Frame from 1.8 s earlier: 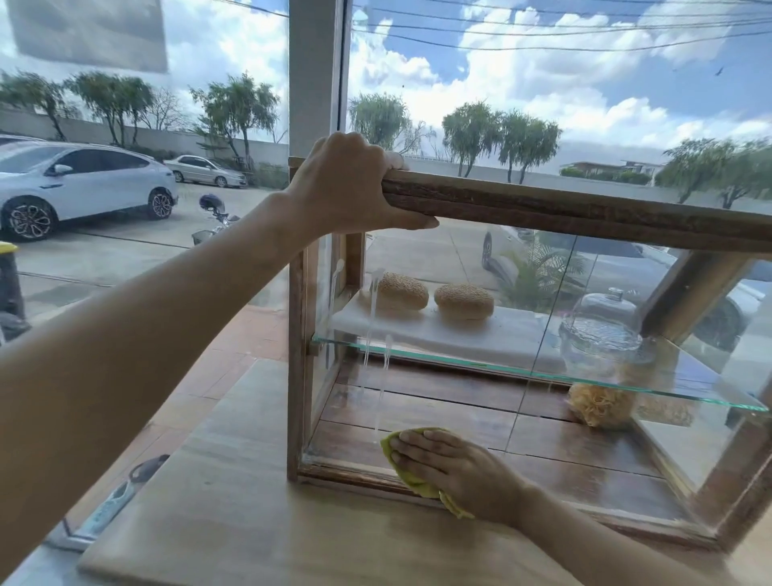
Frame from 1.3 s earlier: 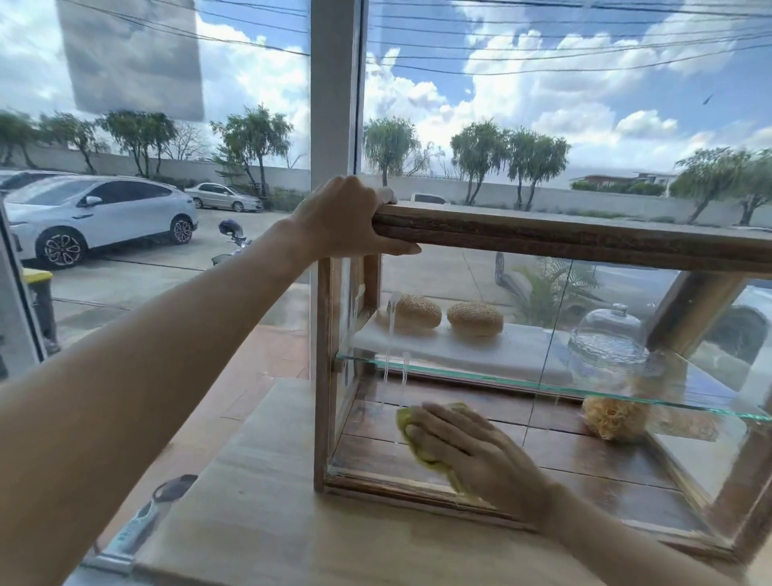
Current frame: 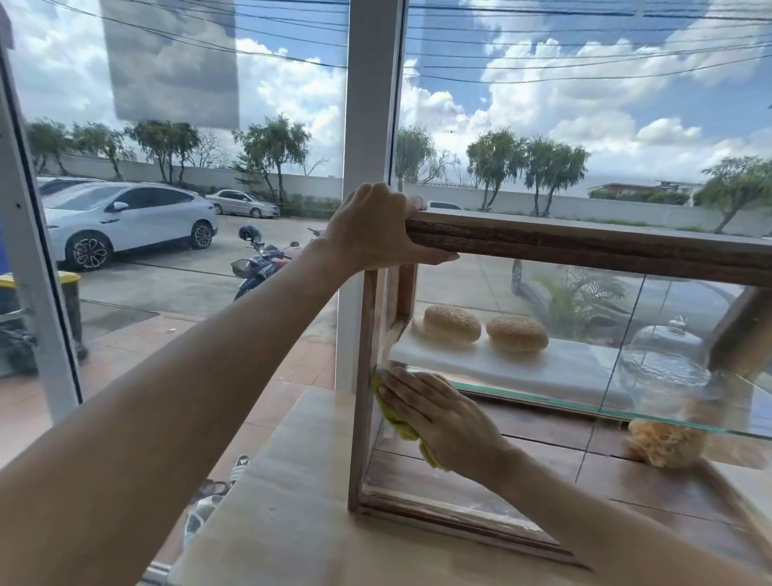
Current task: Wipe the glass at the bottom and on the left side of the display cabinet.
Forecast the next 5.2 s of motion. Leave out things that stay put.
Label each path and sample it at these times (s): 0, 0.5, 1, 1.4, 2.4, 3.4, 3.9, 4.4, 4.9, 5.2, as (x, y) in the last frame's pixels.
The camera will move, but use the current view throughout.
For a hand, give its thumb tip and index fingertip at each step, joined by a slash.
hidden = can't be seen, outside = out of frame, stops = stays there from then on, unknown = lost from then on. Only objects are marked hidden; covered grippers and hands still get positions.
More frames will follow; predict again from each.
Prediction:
yellow cleaning cloth: (405, 413) (396, 494) (477, 440) (503, 358) (419, 343) (405, 435) (398, 515) (429, 475) (479, 497) (522, 502)
right hand: (417, 403)/(388, 383) (408, 512)/(379, 493) (505, 440)/(492, 390) (522, 363)/(543, 319) (410, 334)/(390, 290) (402, 439)/(380, 395) (405, 522)/(368, 488) (431, 474)/(404, 459) (469, 501)/(447, 476) (517, 497)/(495, 465)

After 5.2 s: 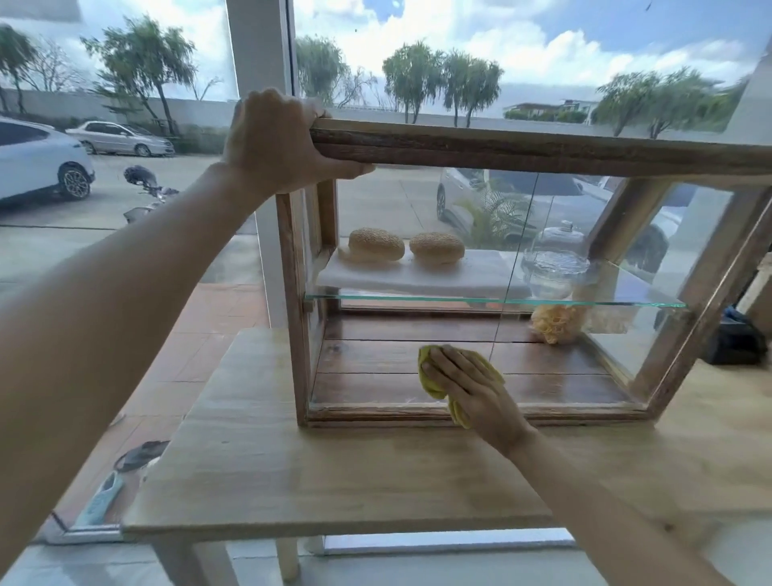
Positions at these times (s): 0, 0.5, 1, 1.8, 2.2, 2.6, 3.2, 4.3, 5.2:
yellow cleaning cloth: (452, 381) (461, 365) (435, 417) (317, 432) (286, 449) (324, 452) (346, 424) (344, 355) (421, 406)
right hand: (448, 378)/(428, 357) (477, 372)/(467, 334) (449, 424)/(477, 386) (326, 420)/(368, 393) (303, 444)/(321, 392) (338, 439)/(317, 389) (346, 438)/(313, 406) (334, 361)/(321, 332) (415, 425)/(392, 406)

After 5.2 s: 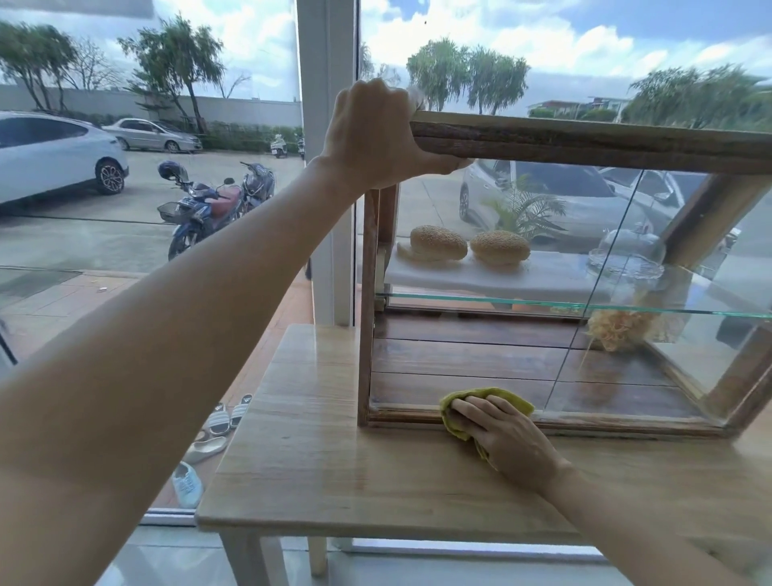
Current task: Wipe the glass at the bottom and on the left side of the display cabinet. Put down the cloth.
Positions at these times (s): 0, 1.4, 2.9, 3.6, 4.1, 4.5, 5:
yellow cleaning cloth: (480, 417) (405, 316) (462, 200) (465, 231) (624, 289) outside outside
left hand: (472, 159)/(408, 124) (467, 155)/(406, 127) (457, 136)/(436, 150) (493, 127)/(499, 136) (600, 210)/(587, 222) (765, 300)/(754, 306) outside
right hand: (473, 436)/(450, 415) (408, 313)/(384, 287) (491, 189)/(474, 161) (541, 196)/(536, 191) (696, 271)/(682, 265) outside outside

